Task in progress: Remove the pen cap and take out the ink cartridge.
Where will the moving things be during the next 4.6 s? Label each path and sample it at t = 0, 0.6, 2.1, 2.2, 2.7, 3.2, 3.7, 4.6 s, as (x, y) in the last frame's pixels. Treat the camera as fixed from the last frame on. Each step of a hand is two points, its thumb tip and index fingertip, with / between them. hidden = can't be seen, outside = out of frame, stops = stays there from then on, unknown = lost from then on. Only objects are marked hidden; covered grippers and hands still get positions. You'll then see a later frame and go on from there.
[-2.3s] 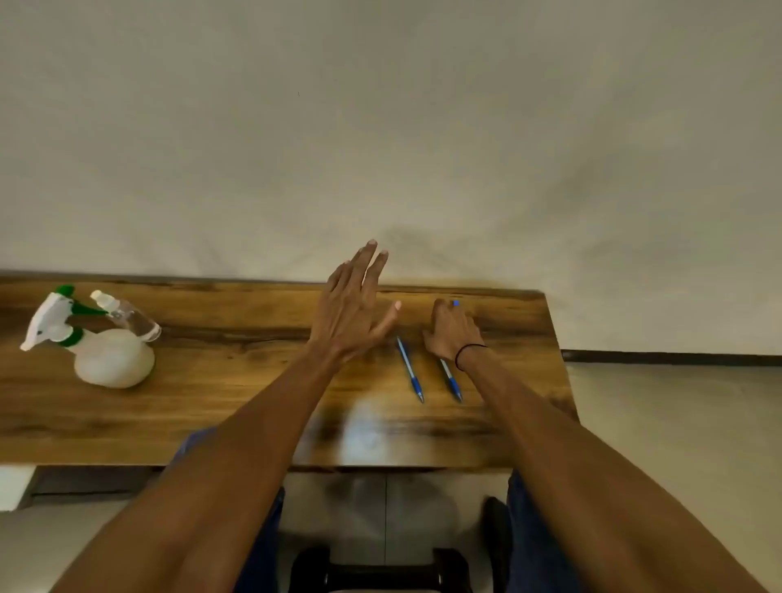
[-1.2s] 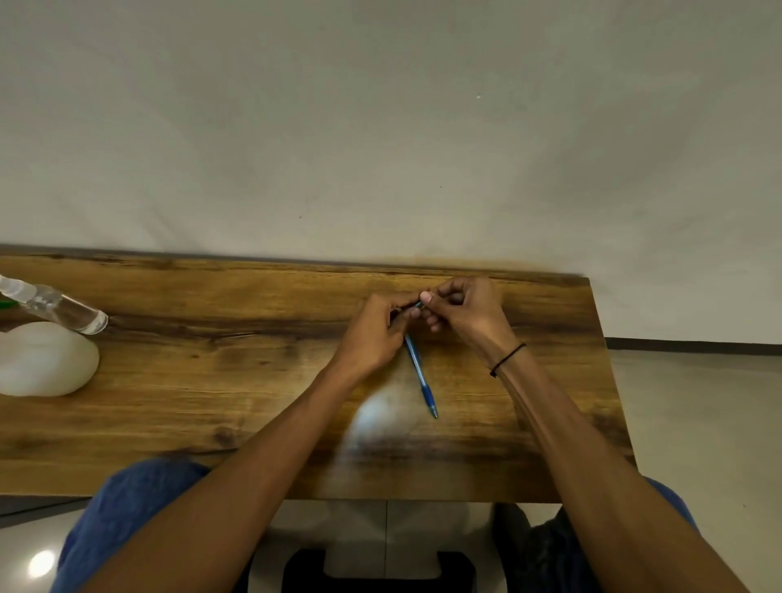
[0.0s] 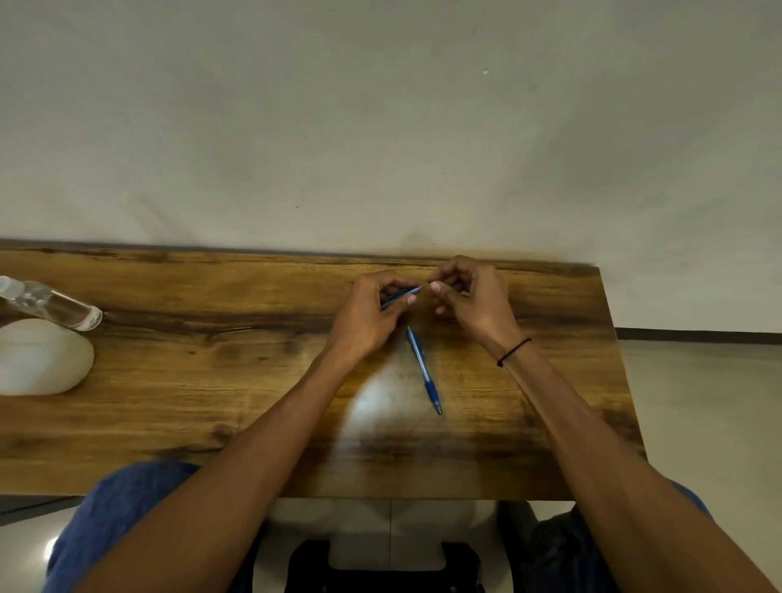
blue mechanical pencil: (391, 300) (387, 305) hidden hidden (404, 340) stops
lead refill tube: hidden hidden (435, 290) (436, 292) (486, 286) (502, 278) (439, 290) (437, 287)
small blue tube cap: hidden hidden (423, 274) (421, 276) (443, 286) (465, 294) stops
small pencil eraser plug: hidden (448, 275) hidden hidden (447, 323) stops
left hand: (412, 297)/(417, 282) (406, 299)/(410, 285) (416, 273)/(417, 272) (416, 274)/(415, 275) (441, 282)/(439, 283) (461, 270)/(455, 273) (356, 241)/(443, 230) (349, 241)/(439, 228)
right hand: (438, 284)/(436, 281) (450, 272)/(449, 279) (432, 292)/(443, 291) (432, 294)/(444, 291) (485, 288)/(494, 285) (497, 280)/(508, 276) (458, 292)/(450, 281) (456, 287)/(450, 276)

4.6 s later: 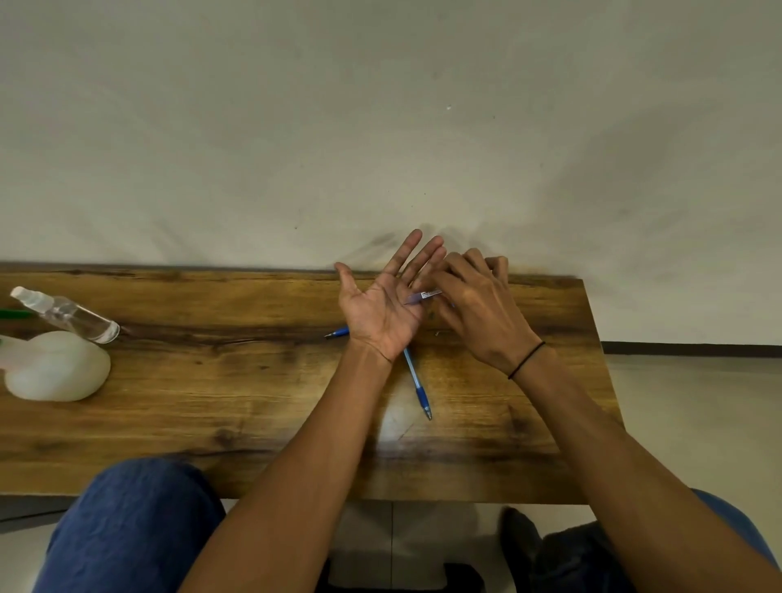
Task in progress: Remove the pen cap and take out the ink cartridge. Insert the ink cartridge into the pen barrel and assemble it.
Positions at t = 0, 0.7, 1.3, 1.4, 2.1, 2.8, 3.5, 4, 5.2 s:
lead refill tube: (423, 296) (440, 267) (443, 266) (443, 267) (441, 265) (442, 250) (392, 264) (386, 267) (394, 277)
small blue tube cap: (452, 304) (452, 304) (452, 304) (452, 304) (452, 304) (452, 304) (452, 304) (452, 304) (415, 259)
thin pencil lead: hidden hidden (420, 270) (418, 270) (419, 269) (374, 227) (388, 237) (380, 226) (391, 237)
left hand: (342, 255)/(424, 243) (404, 279)/(405, 268) (411, 273)/(413, 265) (407, 271)/(411, 265) (408, 270)/(410, 266) (350, 246)/(358, 246) (381, 262)/(383, 264) (376, 253)/(376, 254) (375, 259)/(379, 259)
right hand: (440, 295)/(434, 285) (454, 274)/(447, 264) (455, 273)/(449, 263) (455, 273)/(449, 263) (455, 273)/(447, 263) (444, 262)/(449, 251) (387, 277)/(401, 270) (451, 269)/(452, 271) (415, 263)/(417, 252)

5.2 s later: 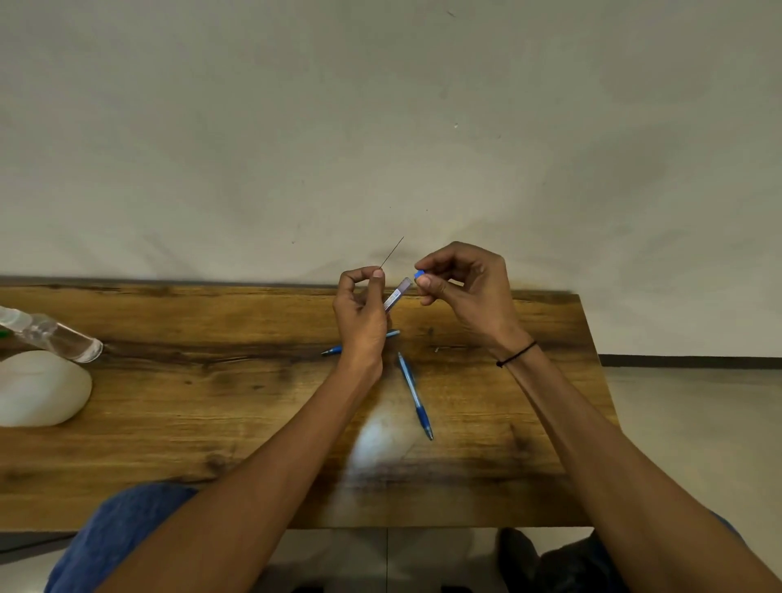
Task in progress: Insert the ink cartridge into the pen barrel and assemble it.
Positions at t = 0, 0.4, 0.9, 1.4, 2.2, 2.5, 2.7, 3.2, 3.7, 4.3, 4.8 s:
blue mechanical pencil: (337, 350) (337, 350) (337, 350) (337, 350) (337, 350) (337, 350) (337, 350) (337, 350) (387, 336) (402, 309) (406, 309)
lead refill tube: (397, 293) (399, 299) (393, 302) (392, 298) (459, 314) (461, 330) (463, 342) (463, 342) (463, 342) hidden hidden
small blue tube cap: (419, 275) (417, 288) (411, 295) (406, 287) (457, 308) hidden hidden hidden hidden hidden hidden
thin pencil lead: (392, 252) (391, 255) (375, 254) (384, 249) (402, 262) (413, 267) (417, 268) (420, 284) (429, 284) (415, 279) (413, 278)
left hand: (376, 274)/(380, 274) (373, 275)/(375, 276) (361, 277)/(361, 276) (374, 273)/(374, 275) (389, 284)/(390, 281) (400, 288)/(400, 284) (403, 289)/(402, 286) (413, 291)/(413, 291) (384, 335)/(373, 321) (399, 301)/(399, 290) (405, 301)/(402, 290)
right hand: (419, 279)/(421, 269) (417, 294)/(420, 285) (416, 294)/(411, 287) (403, 294)/(405, 276) (468, 316)/(462, 307) (454, 309)/(458, 302) (428, 290)/(433, 281) (429, 279)/(431, 279) (435, 278)/(436, 279) (428, 266)/(432, 267) (420, 266)/(424, 269)

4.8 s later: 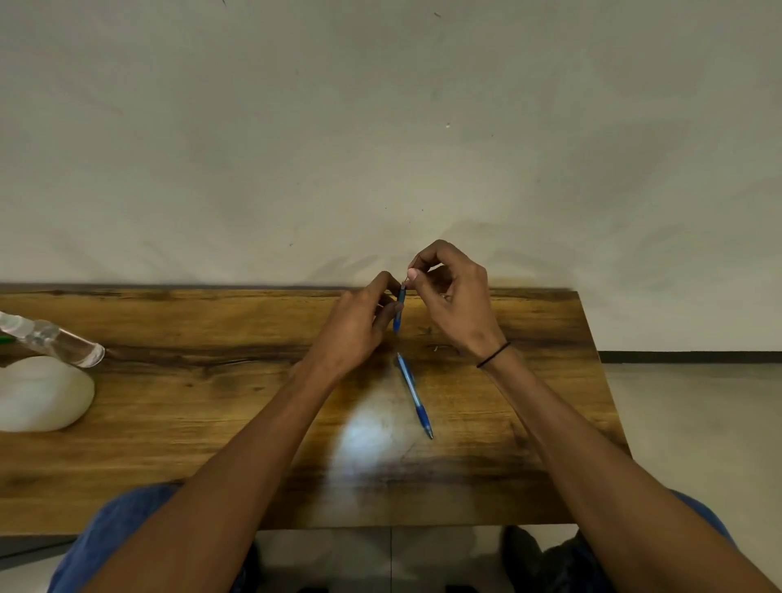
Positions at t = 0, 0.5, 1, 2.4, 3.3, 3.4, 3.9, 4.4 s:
small pencil eraser plug: (436, 348) hidden hidden hidden (408, 292) stops
right hand: (413, 267)/(417, 269) (408, 276)/(412, 276) (407, 279)/(411, 278) (442, 347)/(438, 339) (420, 284)/(412, 286) (422, 292)/(413, 289) (419, 284)/(413, 287) (413, 285)/(411, 291)

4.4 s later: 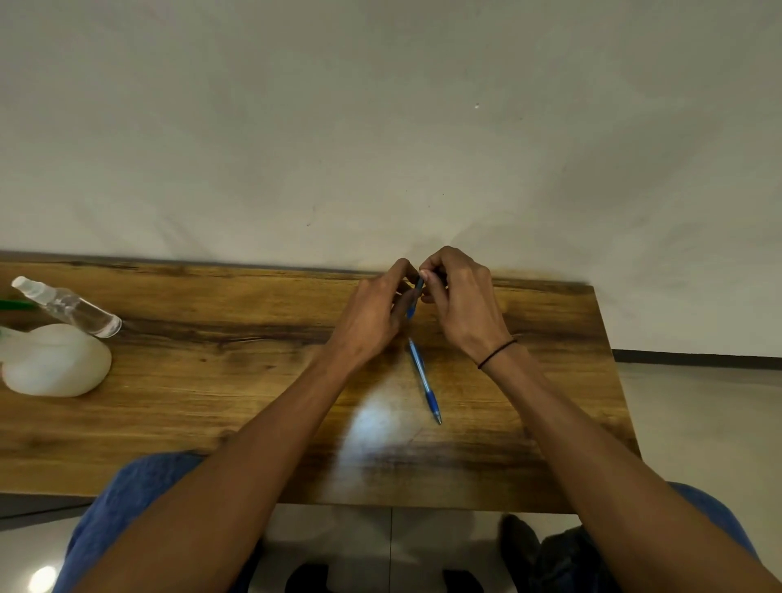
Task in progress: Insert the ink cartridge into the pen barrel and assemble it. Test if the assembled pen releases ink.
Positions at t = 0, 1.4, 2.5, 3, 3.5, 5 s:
blue mechanical pencil: (415, 297) (416, 297) (418, 298) (414, 276) (471, 209) (506, 176)
clear pencil end cap: hidden (439, 318) (426, 280) hidden hidden hidden
left hand: (418, 286)/(416, 280) (417, 288)/(414, 277) (422, 291)/(420, 281) (412, 280)/(404, 259) (373, 246)/(385, 237) (375, 229)/(385, 221)
right hand: (429, 269)/(427, 274) (450, 312)/(442, 312) (435, 280)/(426, 280) (420, 253)/(423, 255) (490, 139)/(464, 194) (552, 65)/(531, 138)

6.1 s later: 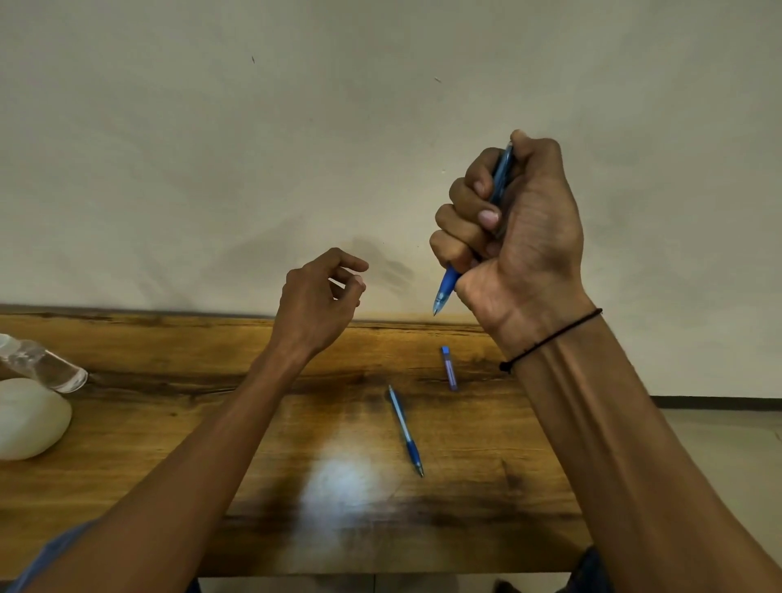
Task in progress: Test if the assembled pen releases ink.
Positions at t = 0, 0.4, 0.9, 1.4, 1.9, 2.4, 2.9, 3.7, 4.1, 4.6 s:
blue mechanical pencil: (474, 229) (478, 224) (483, 225) (486, 232) (488, 233) (489, 233) (492, 230) (489, 236) (479, 239) (446, 362)
right hand: (507, 144)/(490, 193) (513, 141)/(493, 190) (519, 152)/(505, 195) (524, 158)/(512, 201) (526, 160)/(517, 203) (526, 157)/(517, 201) (529, 156)/(521, 198) (528, 164)/(521, 203) (510, 170)/(482, 182) (426, 300)/(433, 315)

